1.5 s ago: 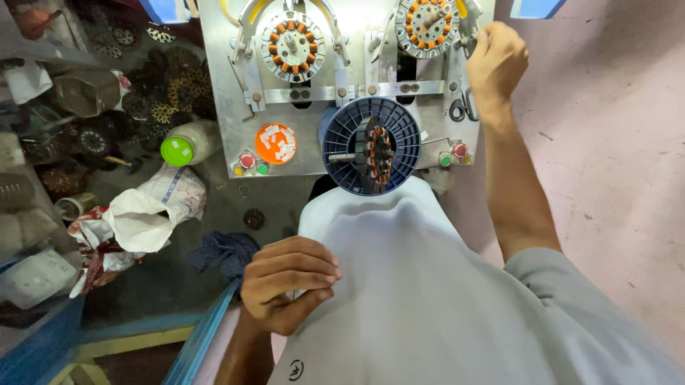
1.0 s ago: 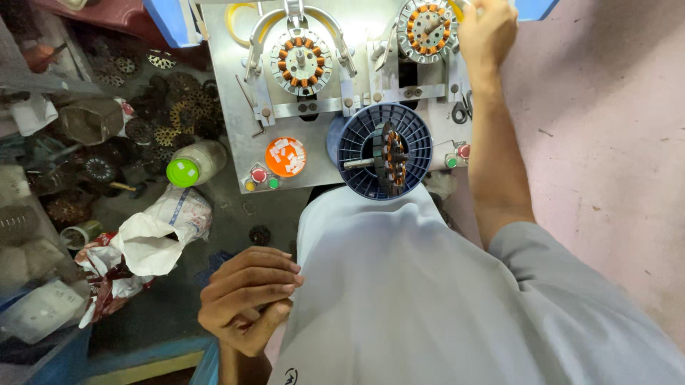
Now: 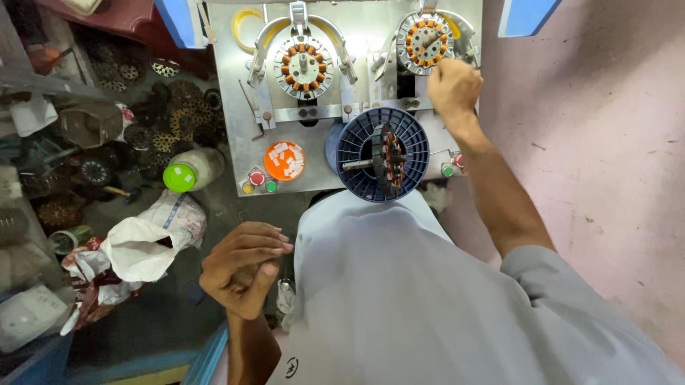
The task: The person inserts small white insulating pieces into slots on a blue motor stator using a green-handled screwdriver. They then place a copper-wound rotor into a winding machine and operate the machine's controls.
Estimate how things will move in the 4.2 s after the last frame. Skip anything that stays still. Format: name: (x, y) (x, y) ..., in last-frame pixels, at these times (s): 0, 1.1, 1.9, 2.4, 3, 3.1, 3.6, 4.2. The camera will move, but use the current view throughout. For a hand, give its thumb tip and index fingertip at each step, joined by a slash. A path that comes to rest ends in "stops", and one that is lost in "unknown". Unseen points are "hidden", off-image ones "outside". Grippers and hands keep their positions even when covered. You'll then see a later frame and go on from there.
left hand: (281, 260)/(281, 247) (345, 270)/(340, 257) (439, 285)/(437, 264) (484, 225)/(478, 215) (463, 98)/(458, 98) (456, 88)/(454, 89) (423, 71)/(423, 72) (420, 66)/(425, 64)
right hand: (439, 56)/(439, 64) (449, 41)/(454, 46) (445, 17)/(454, 24) (477, 103)/(479, 95) (484, 131)/(484, 128) (479, 129)/(480, 125) (454, 92)/(458, 88) (443, 97)/(447, 93)

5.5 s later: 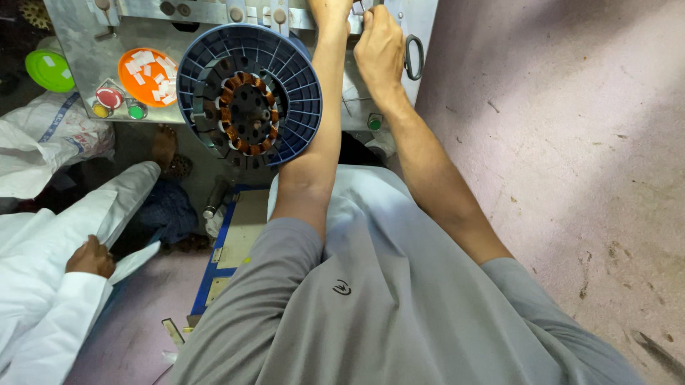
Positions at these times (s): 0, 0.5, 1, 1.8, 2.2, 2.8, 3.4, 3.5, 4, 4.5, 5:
black copper-wound motor core with shaft: (242, 112) (242, 112) (242, 112) (242, 112) (232, 110) (224, 146) (249, 158) (247, 155) (227, 125) (191, 129) (191, 129)
right hand: (367, 12)/(369, 14) (366, 24)/(365, 22) (373, 4)/(368, 14) (391, 19)/(404, 31) (306, 118)/(318, 128) (229, 160)/(228, 148) (270, 161)/(273, 152) (268, 153)/(273, 148) (241, 116)/(243, 110) (392, 187)/(381, 178) (390, 150)/(397, 140)

